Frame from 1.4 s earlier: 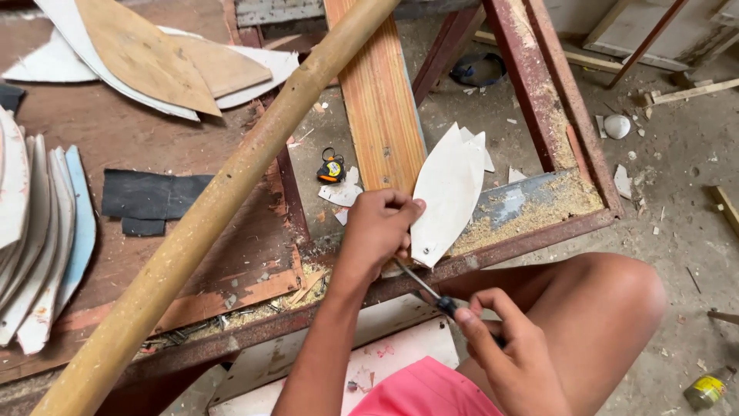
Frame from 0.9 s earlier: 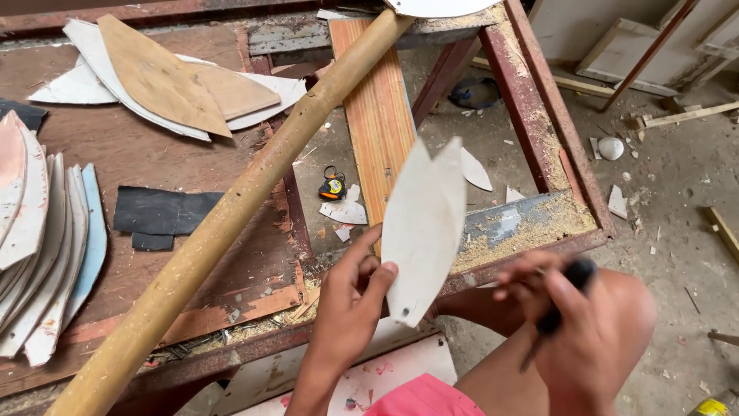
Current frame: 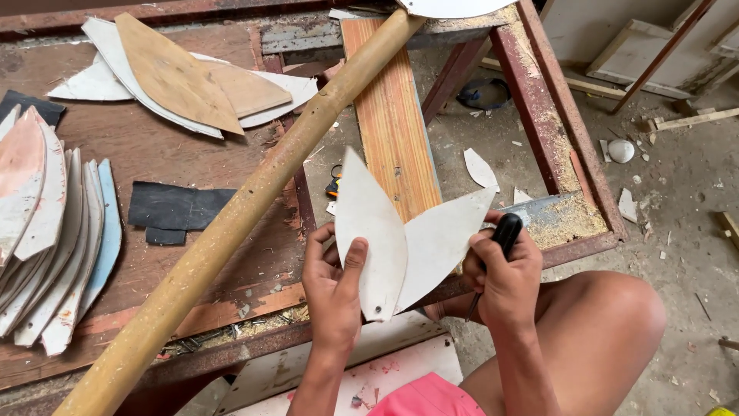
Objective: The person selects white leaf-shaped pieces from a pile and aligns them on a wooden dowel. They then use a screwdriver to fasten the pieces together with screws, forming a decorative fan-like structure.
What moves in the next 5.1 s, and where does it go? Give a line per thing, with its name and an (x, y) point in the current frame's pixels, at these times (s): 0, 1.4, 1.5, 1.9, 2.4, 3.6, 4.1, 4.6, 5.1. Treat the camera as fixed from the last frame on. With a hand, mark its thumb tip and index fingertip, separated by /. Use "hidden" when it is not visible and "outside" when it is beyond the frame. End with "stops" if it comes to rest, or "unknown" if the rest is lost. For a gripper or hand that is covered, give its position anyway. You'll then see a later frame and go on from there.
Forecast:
pair of white leaf-shaped pieces joined by a screw: (398, 248) (399, 223) (398, 222) (393, 222) (390, 221) (387, 221) stops
black-handled screwdriver: (497, 252) (475, 246) (471, 246) (459, 247) (417, 250) (419, 260) (399, 252) (385, 259) (400, 235)
left hand: (359, 243)/(344, 229) (391, 268)/(334, 214) (391, 269)/(335, 212) (386, 268)/(342, 219) (384, 274)/(373, 235) (383, 273)/(367, 234) stops
right hand: (477, 238)/(487, 223) (495, 248)/(497, 229) (491, 248)/(493, 229) (473, 250)/(479, 231) (442, 274)/(424, 222) (396, 252)/(468, 267) (389, 267)/(445, 253) (402, 324)/(374, 248) (370, 243)/(461, 252)

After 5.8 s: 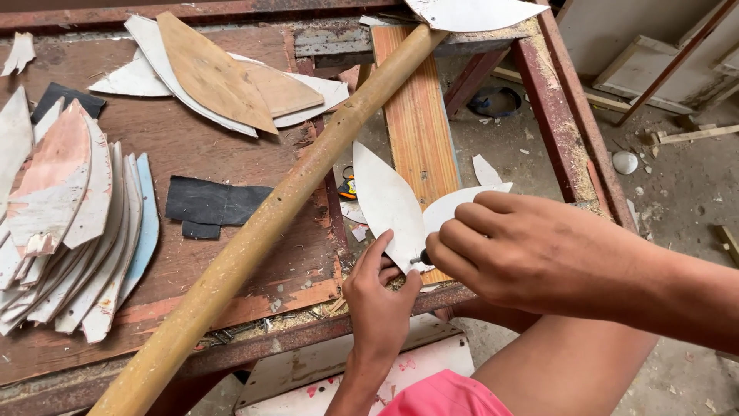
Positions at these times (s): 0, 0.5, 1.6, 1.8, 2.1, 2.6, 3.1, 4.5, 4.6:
pair of white leaf-shaped pieces joined by a screw: (412, 218) (412, 219) (434, 222) (440, 224) (462, 240) (429, 236) (448, 244) (458, 248) (470, 255)
black-handled screwdriver: (427, 257) (453, 260) (476, 286) (489, 297) (477, 329) (477, 321) (473, 323) (476, 322) (462, 314)
left hand: (410, 271)/(390, 230) (413, 272)/(393, 236) (409, 269)/(391, 286) (414, 274)/(396, 294) (413, 277)/(401, 305) (422, 273)/(413, 285) (432, 273)/(428, 278) (433, 276)/(436, 269) (433, 274)/(437, 268)
right hand: (435, 304)/(462, 254) (459, 256)/(515, 269) (477, 304)/(500, 299) (495, 307)/(502, 316) (491, 325)/(477, 340) (478, 335)/(487, 315) (475, 322)/(467, 320) (464, 328)/(480, 313) (456, 325)/(464, 319)

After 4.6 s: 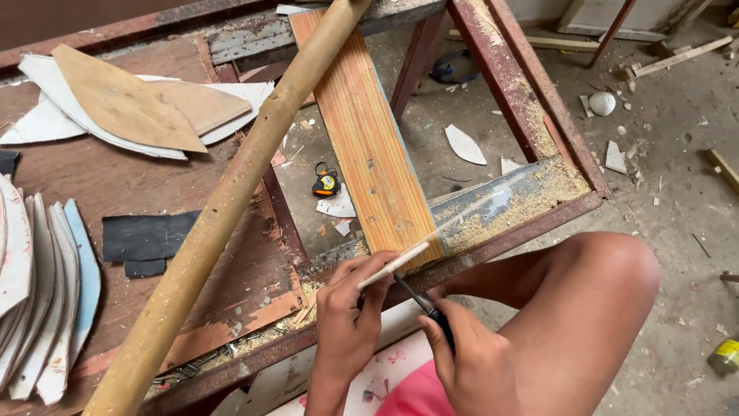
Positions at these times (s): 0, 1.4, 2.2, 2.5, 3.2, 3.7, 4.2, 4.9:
pair of white leaf-shaped pieces joined by a screw: (421, 247) (394, 261) (393, 279) (353, 227) (367, 231) (372, 236) (378, 236) (393, 246)
black-handled screwdriver: (428, 306) (415, 339) (427, 374) (402, 367) (433, 351) (417, 326) stops
left hand: (383, 275)/(392, 265) (378, 278)/(390, 258) (364, 293)/(385, 272) (347, 269)/(355, 264) (356, 267)/(345, 304) (360, 270)/(367, 267) (365, 271)/(368, 279) (366, 279)/(372, 281)
right hand: (424, 319)/(432, 311) (398, 301)/(404, 305) (402, 285)/(406, 307) (392, 304)/(377, 311) (438, 376)/(436, 345) (420, 341)/(422, 314) (419, 343)/(422, 317) (417, 339)/(421, 325)

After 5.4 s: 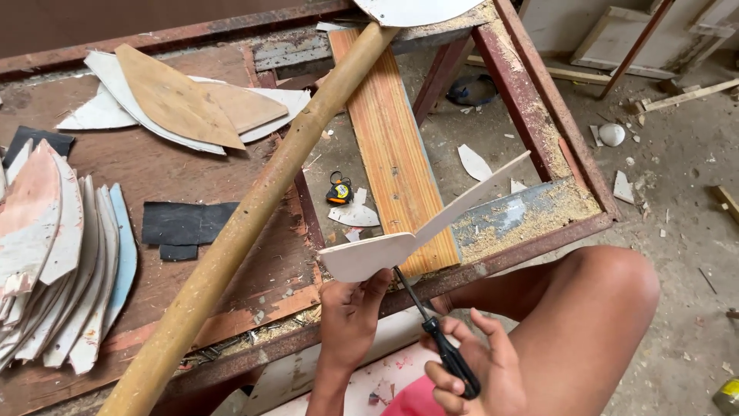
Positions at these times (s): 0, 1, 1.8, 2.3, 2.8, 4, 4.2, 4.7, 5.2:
pair of white leaf-shaped pieces joined by a screw: (406, 244) (387, 231) (409, 246) (405, 238) (401, 247) (388, 243) (396, 247) (390, 234) (392, 241)
black-handled screwdriver: (435, 333) (444, 304) (434, 326) (440, 314) (435, 315) (418, 317) (417, 321) (424, 306) (423, 313)
left hand: (386, 271)/(389, 292) (379, 264)/(387, 277) (383, 273)/(394, 247) (383, 271)/(390, 245) (385, 275)/(390, 248) (370, 270)/(379, 247) (375, 272)/(386, 249) (370, 267)/(377, 244) (373, 267)/(384, 247)
right hand: (473, 311)/(446, 333) (477, 348)/(479, 327) (467, 348)/(469, 396) (460, 356)/(460, 339) (464, 353)/(458, 341) (450, 332)/(438, 365) (435, 344)/(447, 376) (442, 344)/(453, 321) (447, 325)/(451, 356)

